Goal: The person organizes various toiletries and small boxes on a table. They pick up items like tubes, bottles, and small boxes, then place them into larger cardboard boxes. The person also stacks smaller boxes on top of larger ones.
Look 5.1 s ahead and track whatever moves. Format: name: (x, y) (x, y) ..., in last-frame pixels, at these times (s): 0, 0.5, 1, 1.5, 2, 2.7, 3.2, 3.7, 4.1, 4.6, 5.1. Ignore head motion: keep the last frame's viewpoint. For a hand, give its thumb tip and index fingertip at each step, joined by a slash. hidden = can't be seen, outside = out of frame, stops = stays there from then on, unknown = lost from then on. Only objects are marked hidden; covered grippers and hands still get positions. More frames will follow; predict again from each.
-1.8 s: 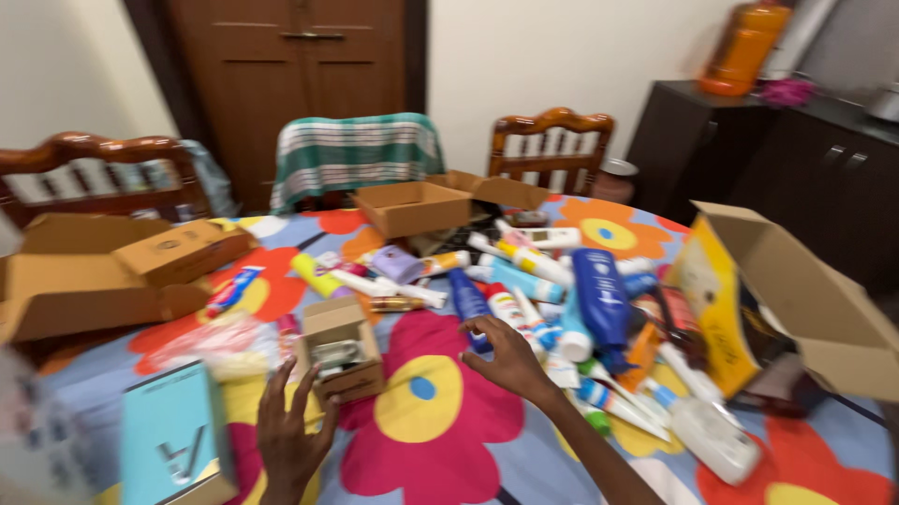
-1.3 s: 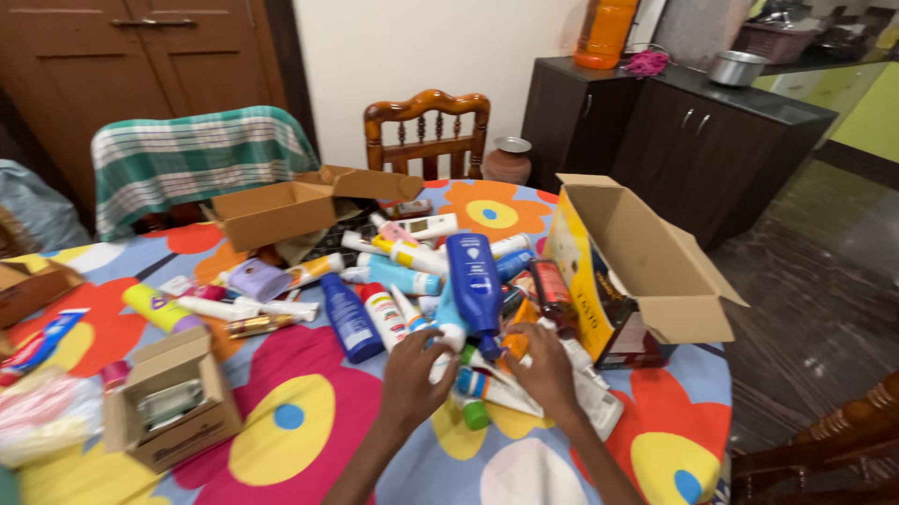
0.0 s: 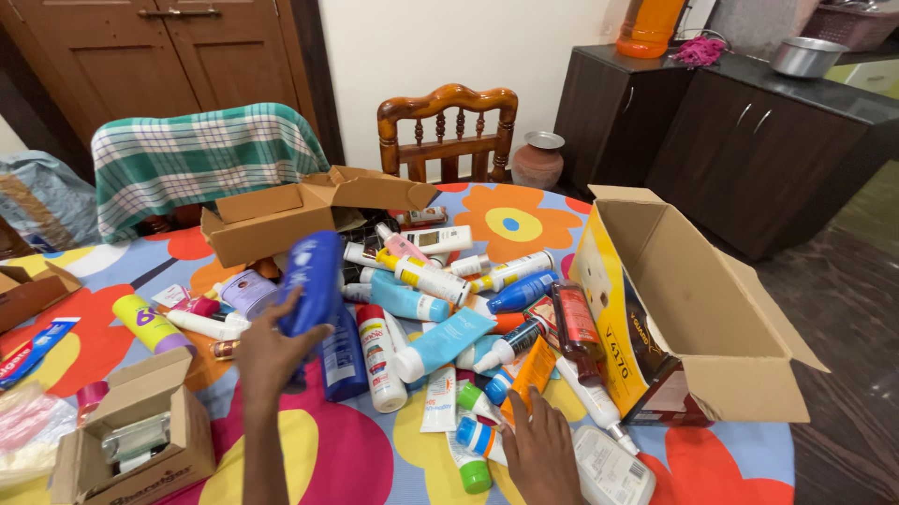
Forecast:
large blue Nivea pump bottle: (309, 288) (515, 340) (503, 393) stops
small brown Bharatgas box: (138, 446) (138, 446) (138, 446) (138, 446) (146, 441) (136, 460) (135, 456) (138, 454) (140, 447) (133, 450) (41, 397)
left hand: (328, 332)/(295, 292) (472, 411)/(495, 353) (353, 426)/(352, 371) (53, 479)/(6, 461) (103, 478)/(114, 457) (96, 482)/(57, 435) (76, 485)/(68, 458) (96, 486)/(65, 474) (109, 492)/(77, 491) outside/(61, 503) outside
right hand: (506, 429)/(516, 392) (506, 430)/(518, 391) (502, 435)/(528, 386) (347, 445)/(313, 419) (149, 443)/(160, 421) (130, 461)/(130, 423) (138, 450)/(134, 435) (145, 447)/(136, 430) (143, 461)/(143, 449) outside/(123, 421) (55, 451)/(28, 375)

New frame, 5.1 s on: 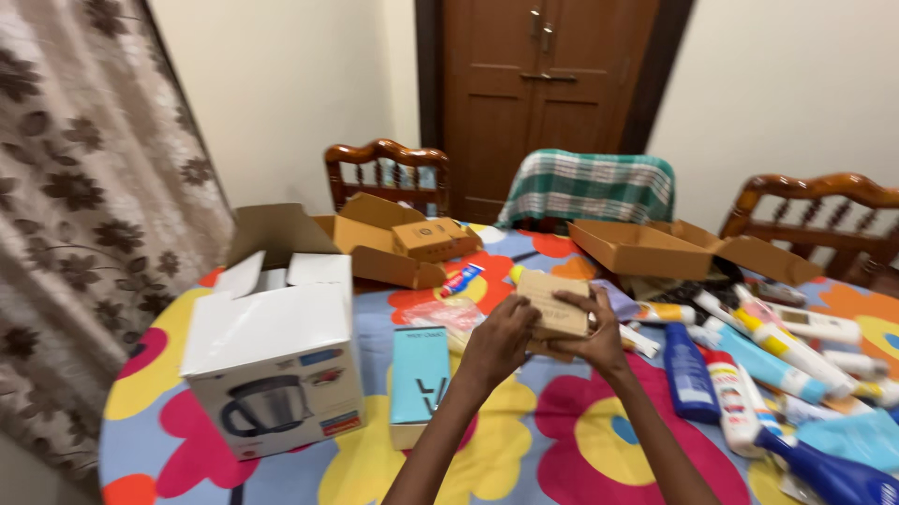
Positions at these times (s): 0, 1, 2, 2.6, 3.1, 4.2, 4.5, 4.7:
small brown Bharatgas box: (552, 311) (368, 222) (287, 263) (263, 269) stops
turquoise Oppo phone box: (419, 382) (419, 382) (419, 382) (438, 363) (458, 290) (341, 278) (337, 263) (337, 263)
white electric kettle box: (275, 358) (318, 345) (291, 355) (291, 355) (291, 355) (291, 355) (291, 355) (305, 377)
left hand: (530, 329)/(535, 316) (301, 256)/(272, 235) (294, 268)/(283, 251) (473, 383)/(426, 337) (381, 268)/(340, 246) (241, 285)/(183, 288) (274, 369)/(200, 361) (292, 382)/(242, 371)
right hand: (550, 347)/(558, 295) (376, 241)/(389, 199) (387, 293)/(392, 221) (479, 347)/(481, 330) (486, 286)/(471, 290) (392, 253)/(379, 263) (371, 371)/(394, 317) (363, 384)/(383, 322)

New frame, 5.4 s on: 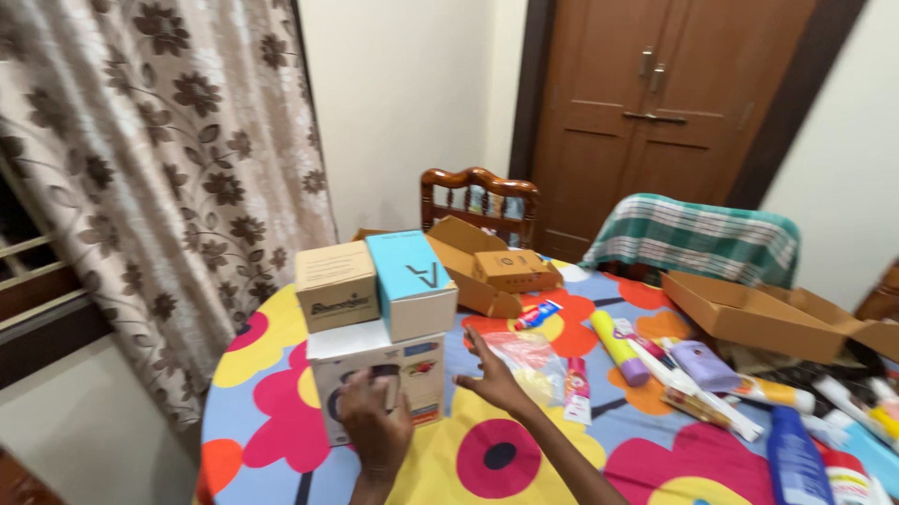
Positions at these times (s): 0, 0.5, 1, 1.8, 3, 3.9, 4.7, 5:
white electric kettle box: (379, 376) (334, 365) stops
flat brown cardboard box with lid: (751, 316) (751, 316) (751, 316) (751, 316) (773, 319) (773, 324) (570, 452) (570, 439)
pink and white tube: (577, 389) (577, 389) (593, 375) (628, 418) (715, 442) stops
small gold bottle: (695, 408) (695, 408) (695, 408) (779, 396) (841, 420) hidden (863, 464) (863, 464)
left hand: (403, 386)/(381, 370) (565, 401)/(558, 373) (585, 421)/(585, 408) (579, 453)/(606, 446) (705, 346)/(720, 302) (790, 484)/(837, 462) outside outside
right hand: (456, 380)/(473, 325) (618, 399)/(625, 363) (633, 433)/(627, 409) (787, 419)/(770, 413) (811, 418)/(827, 404) (831, 454)/(831, 440) outside/(668, 480) outside/(671, 496)

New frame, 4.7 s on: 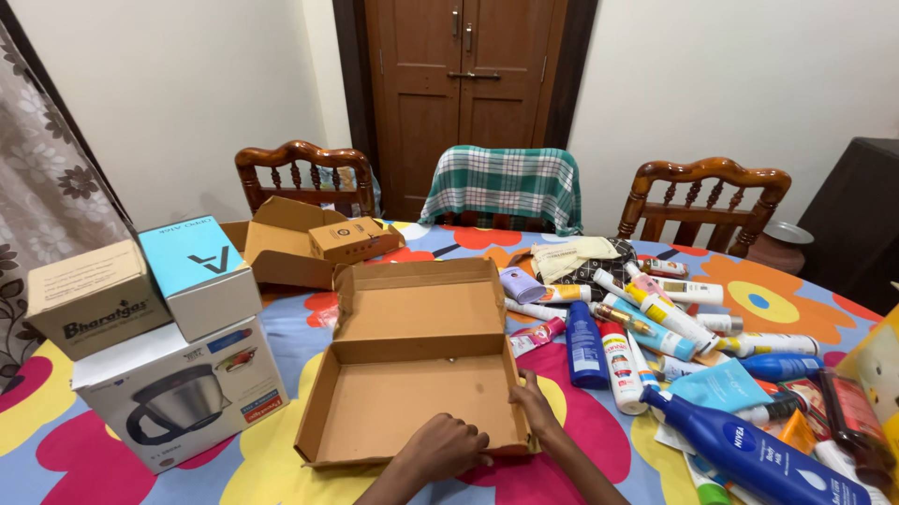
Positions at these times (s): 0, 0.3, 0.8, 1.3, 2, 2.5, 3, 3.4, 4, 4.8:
large blue Nivea pump bottle: (759, 454) (759, 454) (759, 454) (753, 438) (835, 399) (816, 410) (824, 405) (810, 418) stops
flat brown cardboard box with lid: (417, 372) (415, 362) (406, 333) stops
orange tube: (798, 431) (798, 431) (798, 431) (798, 431) (798, 431) (798, 431) (773, 435) (658, 347) (520, 454) hidden
white sunscreen tube with blue cap: hidden hidden hidden hidden hidden (691, 361) (679, 341) (669, 324) (551, 430) (517, 400)
bunch of white tubes with blue and green caps: hidden hidden hidden (783, 460) (783, 460) (783, 460) (783, 460) (757, 451) (689, 427) (551, 407)
wide light blue tube with white cap: (719, 389) (719, 389) (719, 389) (719, 389) (719, 389) (719, 389) (719, 389) (719, 389) (719, 389) (674, 376)
left hand: (491, 464)/(467, 452) (487, 456)/(465, 432) (594, 404)/(592, 373) (657, 395)/(660, 367) (588, 378)/(584, 371) (770, 456)/(740, 429) (773, 452)/(757, 420) (647, 364)/(645, 329) (534, 400)/(546, 403) (660, 423)/(659, 373)
right hand: (512, 395)/(514, 372) (510, 395)/(518, 383) (655, 433)/(666, 369) (707, 441)/(751, 384) (840, 419)/(884, 419) (854, 426)/(876, 419) (855, 427)/(882, 419) (731, 483)/(739, 423) (680, 442)/(674, 409) (658, 437)/(682, 405)

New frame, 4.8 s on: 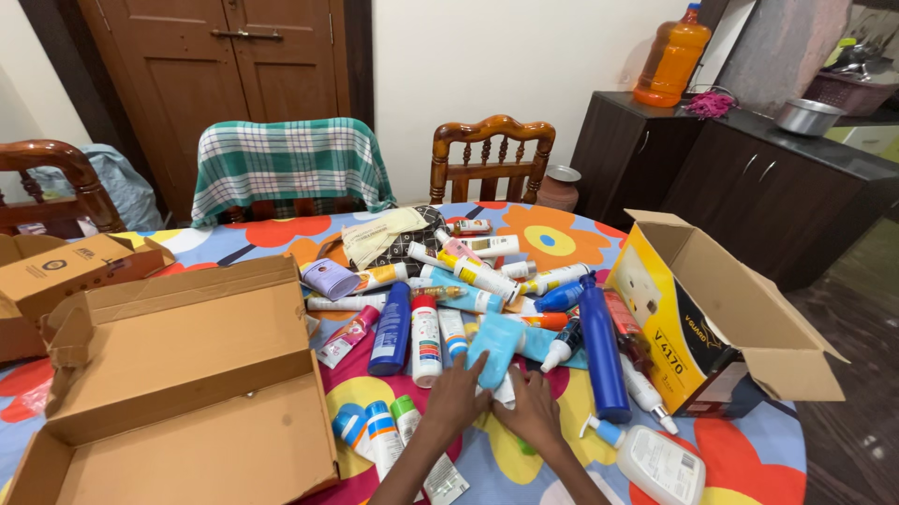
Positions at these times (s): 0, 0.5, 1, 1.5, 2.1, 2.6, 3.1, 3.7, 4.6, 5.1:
pink and white tube: (348, 337) (348, 337) (348, 337) (348, 337) (348, 337) (348, 337) (342, 347) (350, 378) (369, 449) (369, 449)
wide light blue tube with white cap: (493, 351) (411, 478) (409, 441) (409, 441) (409, 441) (409, 441) (409, 441) (409, 441) (409, 441) hidden
slim white tube with blue and orange band: (452, 334) (452, 334) (453, 326) (452, 345) (369, 443) (350, 466) (350, 466) (350, 466) (350, 466) hidden
light blue tube with white cap: (545, 345) (545, 345) (545, 345) (530, 342) (435, 437) (424, 427) stops
thin white tube: hidden hidden hidden hidden hidden (303, 320) (316, 303) (329, 285) (327, 459) hidden
long white tube: (346, 302) (346, 302) (346, 302) (346, 302) (346, 302) (346, 302) (346, 302) (352, 293) (382, 443) hidden
left hand: (492, 395)/(484, 346) (427, 437)/(414, 422) (451, 353)/(447, 342) (461, 351)/(447, 340) (394, 491)/(380, 479) (318, 379)/(316, 372) (312, 329)/(305, 325) (321, 302)/(321, 293) (349, 371)/(337, 372) (431, 280)/(426, 278)
right hand: (494, 406)/(510, 367) (441, 461)/(440, 417) (523, 372)/(545, 338) (521, 360)/(521, 327) (453, 475)/(435, 455) (388, 376)/(374, 370) (368, 347)/(354, 300) (354, 311)/(356, 296) (408, 385)/(406, 383) (481, 307)/(481, 285)

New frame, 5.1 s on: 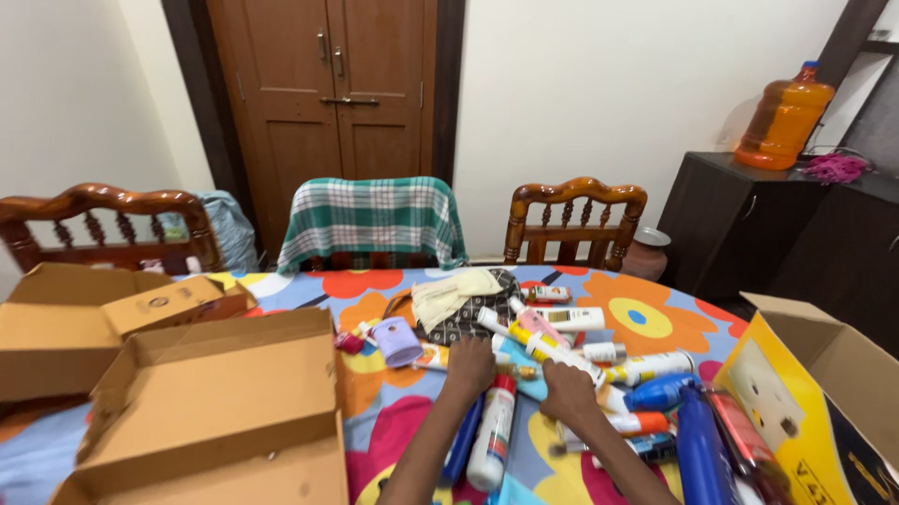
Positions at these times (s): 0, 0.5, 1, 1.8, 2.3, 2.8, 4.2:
long light blue and white tube: (527, 368) (561, 338) (533, 373) (445, 496) outside outside (479, 502)
long orange tube: hidden (551, 394) (516, 442) outside outside stops
white printed tube with blue cap: hidden (498, 352) (494, 325) outside outside stops
white and orange Volini spray can: (625, 424) (625, 424) (625, 424) (625, 424) (597, 423) (606, 427) (606, 427)
left hand: (492, 358)/(485, 355) (481, 356)/(477, 349) (471, 318)/(475, 301) outside/(390, 464) outside/(457, 463) outside/(470, 497) outside/(468, 481)
right hand: (548, 398)/(550, 371) (575, 374)/(585, 348) (558, 396)/(561, 373) outside/(449, 496) (568, 407)/(566, 403) (596, 388)/(589, 374) (537, 335)/(547, 317)

